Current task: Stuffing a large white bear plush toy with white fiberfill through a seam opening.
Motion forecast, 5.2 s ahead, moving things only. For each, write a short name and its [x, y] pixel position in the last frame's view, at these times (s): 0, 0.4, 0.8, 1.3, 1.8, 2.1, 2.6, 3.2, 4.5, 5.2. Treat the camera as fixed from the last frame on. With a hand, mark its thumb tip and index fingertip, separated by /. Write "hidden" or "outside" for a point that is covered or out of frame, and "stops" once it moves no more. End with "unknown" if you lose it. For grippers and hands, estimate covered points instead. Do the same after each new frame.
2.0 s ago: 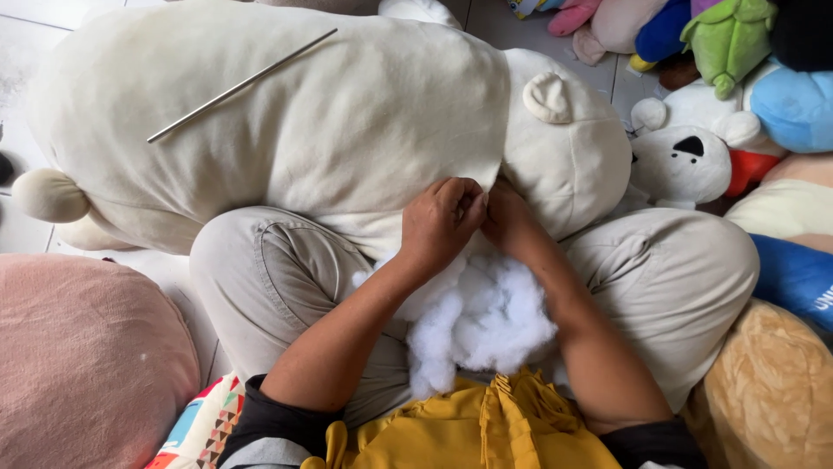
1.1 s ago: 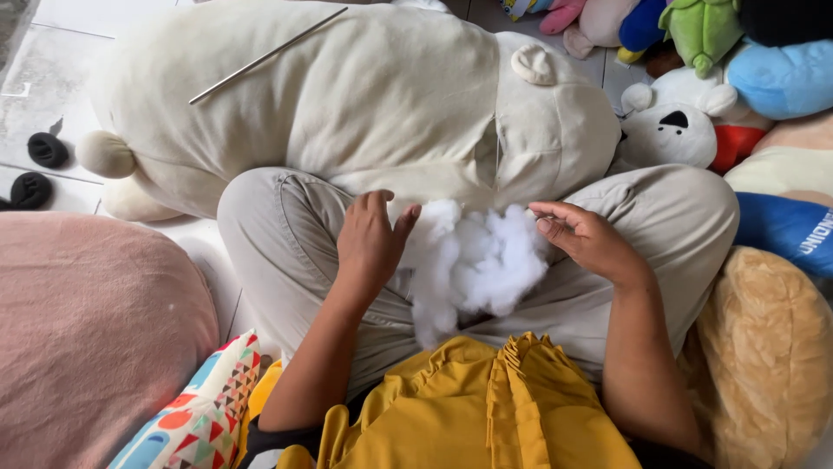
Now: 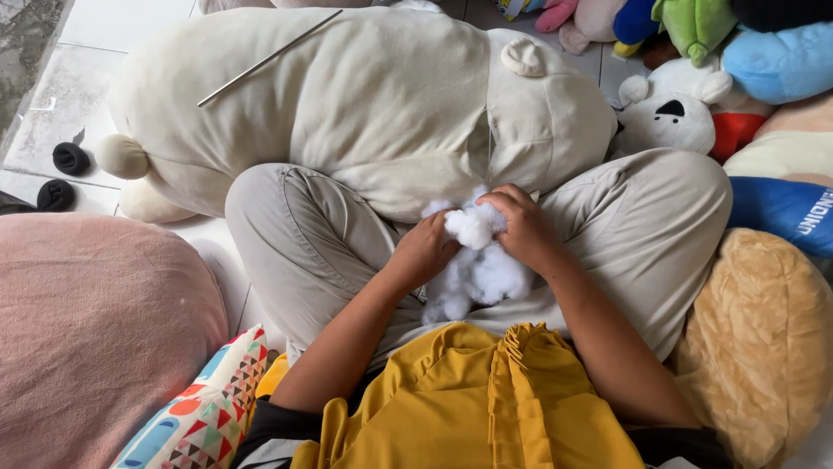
white fiberfill clump: [474, 258] [478, 259] [477, 246] [488, 247] [472, 254] [475, 252] [471, 250] [472, 250] [472, 234] [473, 238]
left hand: [458, 241]/[455, 211] [450, 237]/[443, 212] [456, 231]/[438, 189] [445, 293]/[471, 217] [439, 235]/[442, 227] [428, 237]/[434, 231] [456, 214]/[441, 187] [466, 248]/[483, 232] [445, 228]/[462, 218] [477, 243]/[476, 203]
right hand: [495, 233]/[479, 204] [477, 248]/[474, 195] [482, 204]/[490, 201] [485, 199]/[489, 198] [477, 232]/[474, 206] [495, 200]/[496, 183] [486, 221]/[477, 197] [484, 218]/[478, 197] [478, 240]/[474, 221] [482, 233]/[476, 203]

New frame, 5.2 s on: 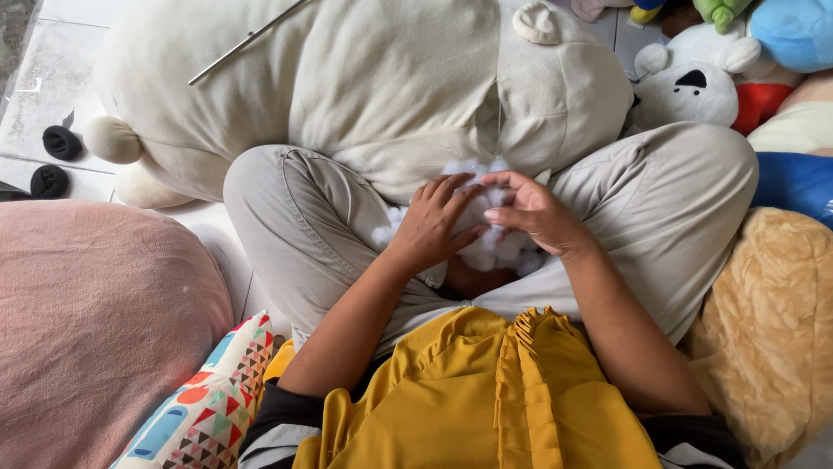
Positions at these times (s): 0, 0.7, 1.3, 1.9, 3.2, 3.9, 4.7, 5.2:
large white bear plush: [358, 89] [358, 89] [358, 89] [358, 89] [357, 59] [352, 55] [346, 76] [352, 82]
left hand: [483, 226]/[481, 185] [466, 213]/[470, 182] [471, 218]/[475, 182] [478, 234]/[475, 212] [460, 98]/[455, 111] [464, 96]/[461, 109] [459, 111]/[453, 114] [448, 129]/[451, 124]
right hand: [489, 216]/[482, 184] [493, 204]/[487, 185] [499, 187]/[495, 183] [492, 200]/[484, 199] [489, 103]/[496, 99] [480, 122]/[468, 109] [480, 179]/[473, 160] [477, 210]/[472, 199]

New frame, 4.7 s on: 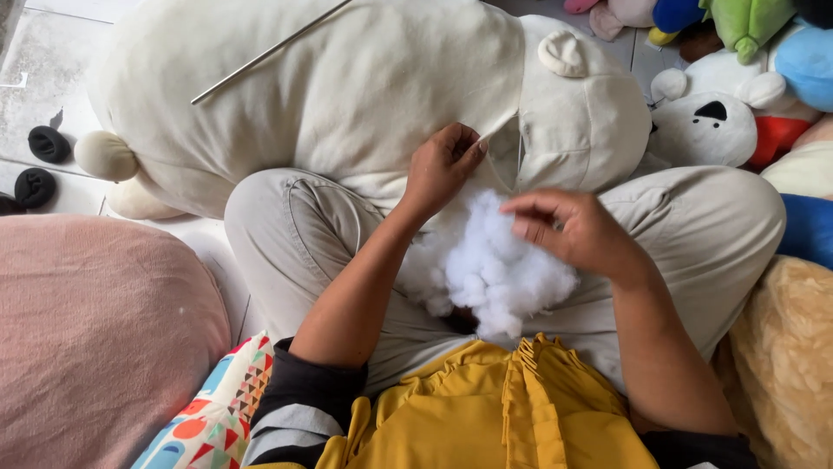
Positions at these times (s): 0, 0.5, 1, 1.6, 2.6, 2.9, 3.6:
white fiberfill clump: [492, 267] [484, 266] [491, 274] [484, 271] [494, 278] [484, 277] [460, 265]
left hand: [483, 146]/[476, 148] [471, 166]/[473, 160] [486, 264]/[498, 243] [484, 241]/[486, 225] [484, 211]/[486, 214] [480, 208]/[481, 213] [472, 205]/[474, 210]
right hand: [508, 228]/[500, 207] [497, 251]/[493, 239] [500, 232]/[499, 223] [463, 277]/[485, 199] [500, 266]/[503, 229] [507, 376]/[480, 249] [484, 261]/[475, 228]

